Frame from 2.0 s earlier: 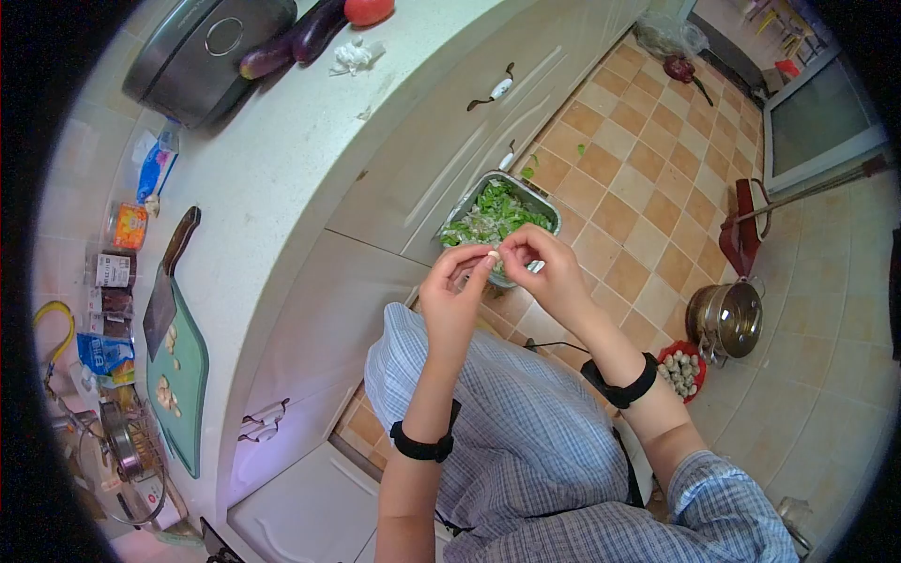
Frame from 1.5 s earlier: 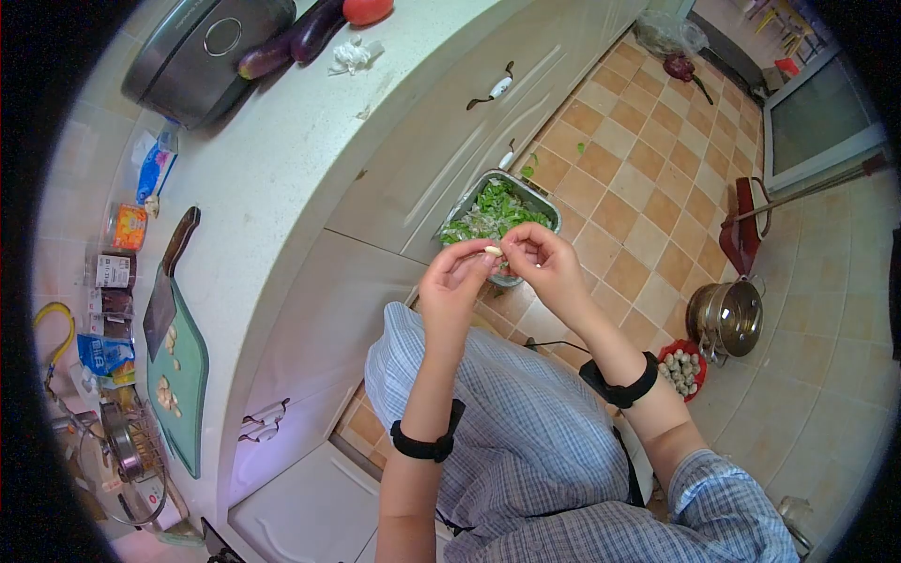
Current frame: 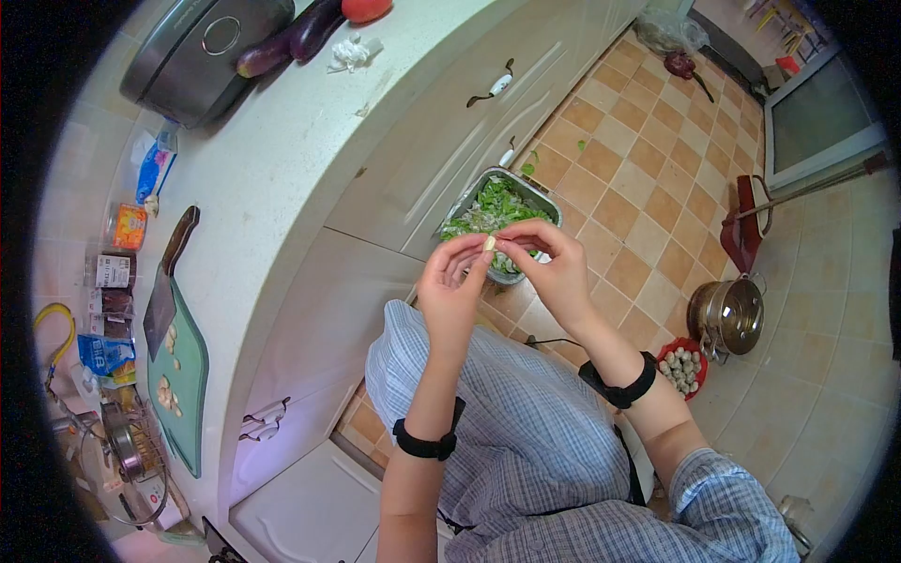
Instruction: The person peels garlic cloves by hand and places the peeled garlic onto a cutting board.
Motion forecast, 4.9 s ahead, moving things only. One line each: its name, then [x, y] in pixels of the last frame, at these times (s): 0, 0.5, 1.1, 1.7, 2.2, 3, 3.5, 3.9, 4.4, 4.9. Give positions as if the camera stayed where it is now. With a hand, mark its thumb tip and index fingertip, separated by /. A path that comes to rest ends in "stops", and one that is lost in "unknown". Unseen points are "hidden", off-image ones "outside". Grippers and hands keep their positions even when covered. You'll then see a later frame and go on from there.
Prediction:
small garlic clove: [489, 243] [489, 246] [492, 248] [490, 249] [491, 252] [309, 324] [171, 397] [183, 394] stops
garlic clove: [172, 331] [172, 331] [172, 331] [172, 331] [172, 331] [172, 331] [172, 331] [172, 331] [172, 331] [167, 356]
right hand: [505, 245]/[507, 235] [508, 242]/[510, 223] [515, 233]/[514, 218] [509, 252]/[505, 237] [514, 241]/[515, 222] [513, 236]/[515, 204] [527, 243]/[531, 229] [549, 249]/[552, 215] [549, 272]/[545, 259] [561, 280]/[558, 276]

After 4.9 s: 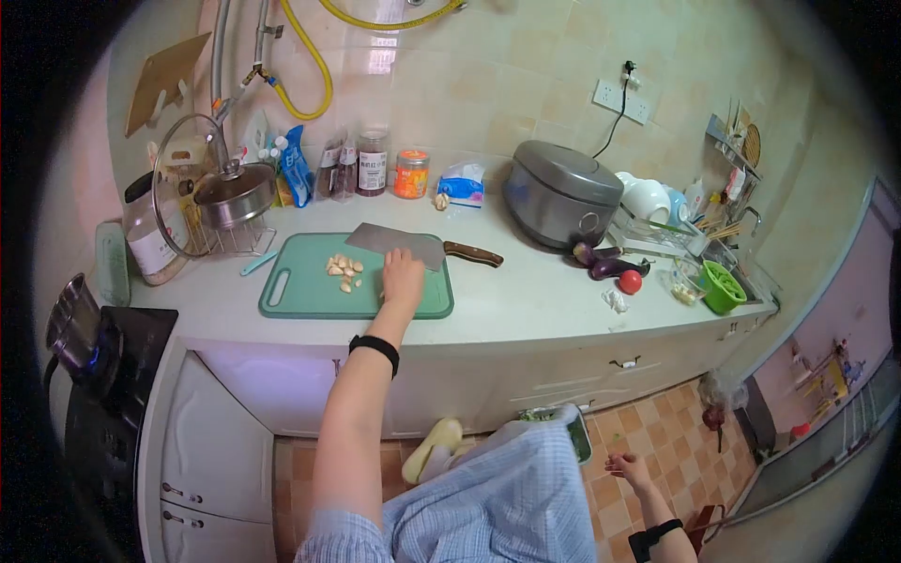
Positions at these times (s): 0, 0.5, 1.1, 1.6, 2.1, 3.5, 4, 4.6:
garlic clove: [431, 278] [443, 287] [534, 394] [592, 407] [585, 410] [585, 419] stops
left hand: [417, 269]/[412, 266] [435, 288]/[438, 287] [525, 388]/[529, 387] [589, 402]/[588, 402] [584, 411]/[585, 402] [586, 418]/[586, 413] [585, 421]/[586, 416] [584, 412]/[579, 405]
right hand: [614, 456]/[609, 457] [573, 423]/[571, 417] [586, 418]/[587, 411] [598, 412]/[596, 403] [590, 416]/[582, 411] [594, 421]/[594, 419] stops

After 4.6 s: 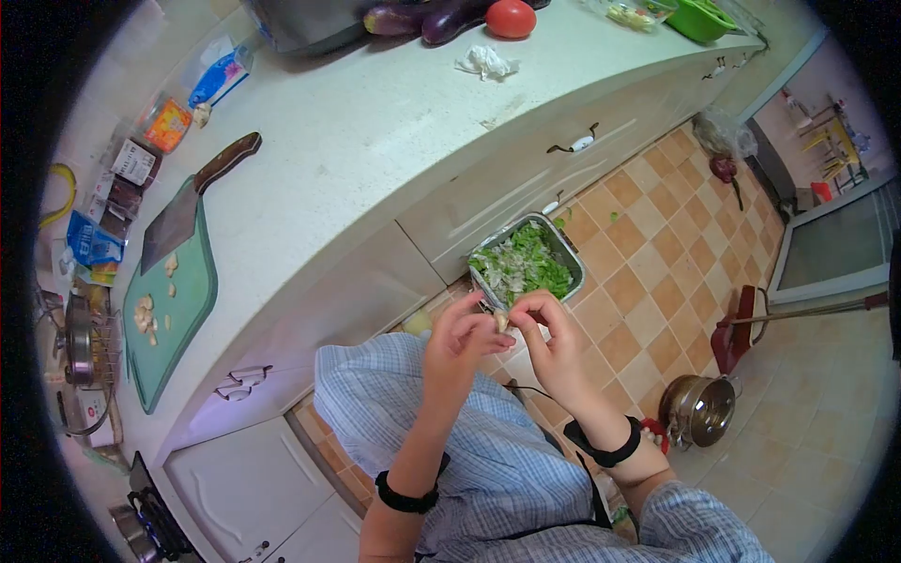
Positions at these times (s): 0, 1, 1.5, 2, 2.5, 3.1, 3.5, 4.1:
garlic clove: [501, 322] [507, 327] [507, 322] [511, 326] [490, 312] [459, 321] [385, 335] [166, 324]
left hand: [491, 322]/[486, 297] [496, 331]/[506, 320] [497, 328]/[505, 314] [502, 331]/[507, 318] [479, 317]/[495, 307] [459, 336]/[449, 313] [388, 351]/[376, 333] [165, 334]/[157, 328]
right hand: [517, 314]/[517, 313] [545, 290]/[538, 288] [523, 324]/[524, 314] [526, 323]/[530, 319] [534, 316]/[534, 310] [554, 262]/[565, 241] [551, 276]/[548, 289] [530, 317]/[532, 317]

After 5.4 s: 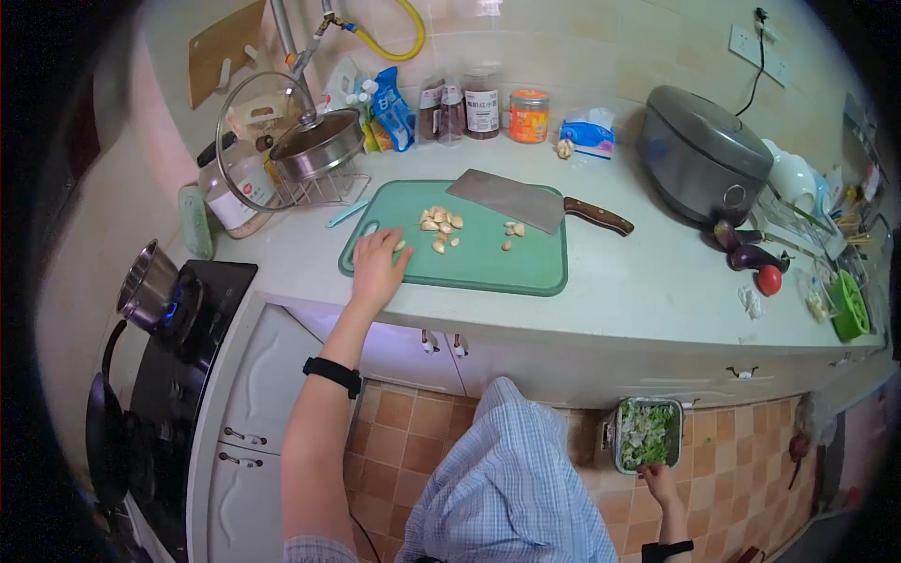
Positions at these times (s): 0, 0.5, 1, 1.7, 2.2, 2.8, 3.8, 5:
plump garlic clove: [520, 229] hidden hidden [687, 388] [691, 418] [693, 422] [684, 426] [683, 429]
left hand: [406, 253]/[401, 235] [529, 235]/[522, 217] [525, 243]/[528, 236] [686, 380]/[687, 381] [691, 414]/[692, 407] [690, 424]/[691, 417] stops
right hand: [645, 469]/[641, 471] [644, 465]/[640, 468] [644, 466]/[639, 470] [707, 405]/[703, 399] [701, 422]/[697, 417] [704, 429]/[707, 428] [697, 430]/[693, 426] [697, 433]/[698, 429]

